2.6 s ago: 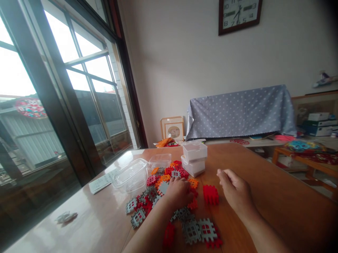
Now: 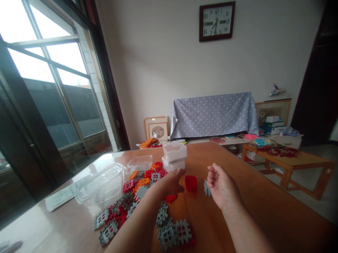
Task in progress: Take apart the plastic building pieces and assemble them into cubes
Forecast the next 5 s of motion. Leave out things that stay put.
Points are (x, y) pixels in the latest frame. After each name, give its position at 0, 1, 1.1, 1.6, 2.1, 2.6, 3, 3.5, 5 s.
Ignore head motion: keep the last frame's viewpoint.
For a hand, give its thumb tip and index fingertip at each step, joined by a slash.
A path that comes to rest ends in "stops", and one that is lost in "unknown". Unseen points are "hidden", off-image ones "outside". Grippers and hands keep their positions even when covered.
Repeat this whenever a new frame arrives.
solid gray building piece: hidden hidden hidden hidden (162, 209) (162, 211) (168, 205) (162, 195) (211, 185)
left hand: (182, 191)/(185, 176) (152, 209)/(150, 192) (148, 210)/(150, 199) (153, 207)/(160, 197) (151, 210)/(152, 210) (151, 210)/(154, 210) (152, 198)/(154, 198) (161, 199)/(159, 191) (165, 194)/(163, 196)
right hand: (214, 165)/(210, 169) (160, 251)/(157, 211) (165, 237)/(158, 218) (171, 211)/(165, 209) (169, 212)/(168, 213) (171, 214)/(170, 215) (177, 207)/(177, 209) (174, 204)/(172, 197) (212, 191)/(212, 180)

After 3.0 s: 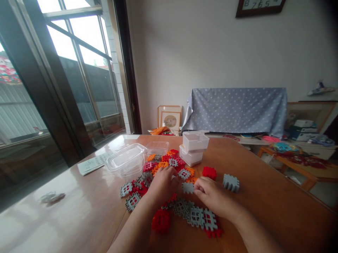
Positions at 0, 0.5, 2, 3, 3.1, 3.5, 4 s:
stack of gray building pieces: (231, 183) (231, 183) (231, 183) (230, 182) (230, 182) (227, 180) (224, 177)
solid gray building piece: (189, 188) (185, 178) (231, 178) (229, 178) (229, 178) (226, 176) (224, 174)
left hand: (175, 179)/(177, 179) (184, 181)/(181, 174) (191, 178)/(187, 179) stops
right hand: (198, 191)/(198, 193) (197, 188)/(194, 182) (233, 183)/(233, 174) (235, 192)/(232, 167) (235, 192)/(231, 168) (231, 189)/(226, 167) (227, 185)/(224, 165)

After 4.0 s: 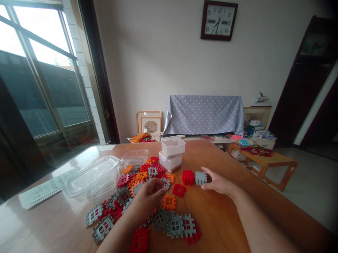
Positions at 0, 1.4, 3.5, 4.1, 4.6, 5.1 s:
gray window building piece: (188, 225) (188, 225) (188, 225) (189, 231) (180, 209) (175, 195)
gray window building piece: (176, 226) (176, 226) (176, 226) (176, 226) (171, 211) hidden
right hand: (204, 187)/(201, 167) (205, 185)/(199, 171) (186, 194)/(185, 198) (182, 225)/(176, 199) (175, 216)/(174, 212) (176, 191)/(173, 198)

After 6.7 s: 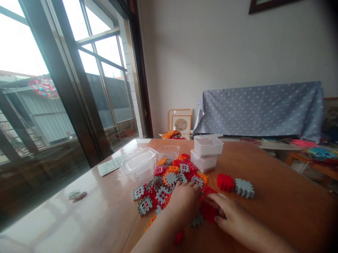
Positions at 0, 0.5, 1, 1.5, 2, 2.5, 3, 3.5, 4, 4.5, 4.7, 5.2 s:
solid red building piece: (210, 211) (206, 208) (208, 207) (211, 212) (227, 176) (225, 178) stops
left hand: (198, 201)/(200, 200) (185, 182)/(189, 179) (192, 183)/(194, 180) (199, 193)/(203, 193) (198, 189)/(203, 188) (198, 189)/(203, 187) (198, 188)/(202, 187) (198, 188)/(202, 188) (181, 176)/(185, 175) (175, 184)/(174, 177) (174, 185)/(176, 175) (175, 173)/(176, 173)
right hand: (220, 218)/(205, 203) (217, 203)/(209, 196) (213, 219)/(210, 208) (217, 224)/(218, 214) (232, 184)/(231, 173) (231, 183)/(230, 174) (231, 183)/(229, 173) (229, 184)/(227, 174) (226, 183)/(222, 174) (198, 225)/(192, 197) (199, 220)/(193, 200) (200, 219)/(194, 199)

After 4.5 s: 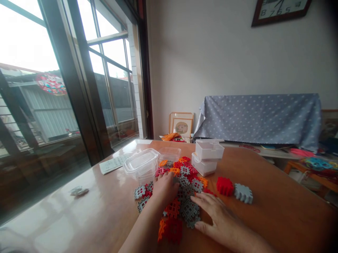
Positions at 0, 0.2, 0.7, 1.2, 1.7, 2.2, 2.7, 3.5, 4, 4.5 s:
solid gray building piece: hidden hidden hidden (203, 186) (220, 189) (244, 187) stops
left hand: (177, 185)/(175, 179) (175, 186)/(178, 177) (177, 174)/(178, 174) (203, 185)/(197, 180) (210, 191)/(204, 185) (204, 184)/(200, 183) (202, 183)/(199, 183) (169, 177)/(169, 173) (184, 187)/(184, 181) (182, 180)/(184, 179)
right hand: (199, 226)/(193, 199) (200, 221)/(194, 202) (201, 220)/(195, 200) (208, 200)/(209, 177) (224, 197)/(219, 180) (248, 191)/(246, 180) (249, 189)/(247, 177) (211, 205)/(206, 201) (201, 225)/(195, 200) (205, 213)/(200, 202)

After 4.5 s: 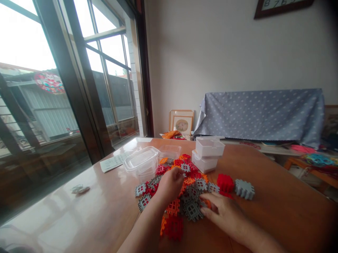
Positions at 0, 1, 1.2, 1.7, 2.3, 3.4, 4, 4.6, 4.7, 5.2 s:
left hand: (183, 177)/(184, 177) (185, 188)/(189, 184) (175, 180)/(179, 176) (166, 184)/(169, 179) (173, 173)/(173, 168) (179, 182)/(182, 175) (188, 203)/(192, 191) (187, 178)/(186, 181) (185, 174)/(184, 179) (183, 173)/(180, 173)
right hand: (205, 209)/(200, 199) (201, 215)/(196, 198) (202, 212)/(197, 197) (202, 215)/(198, 199) stops

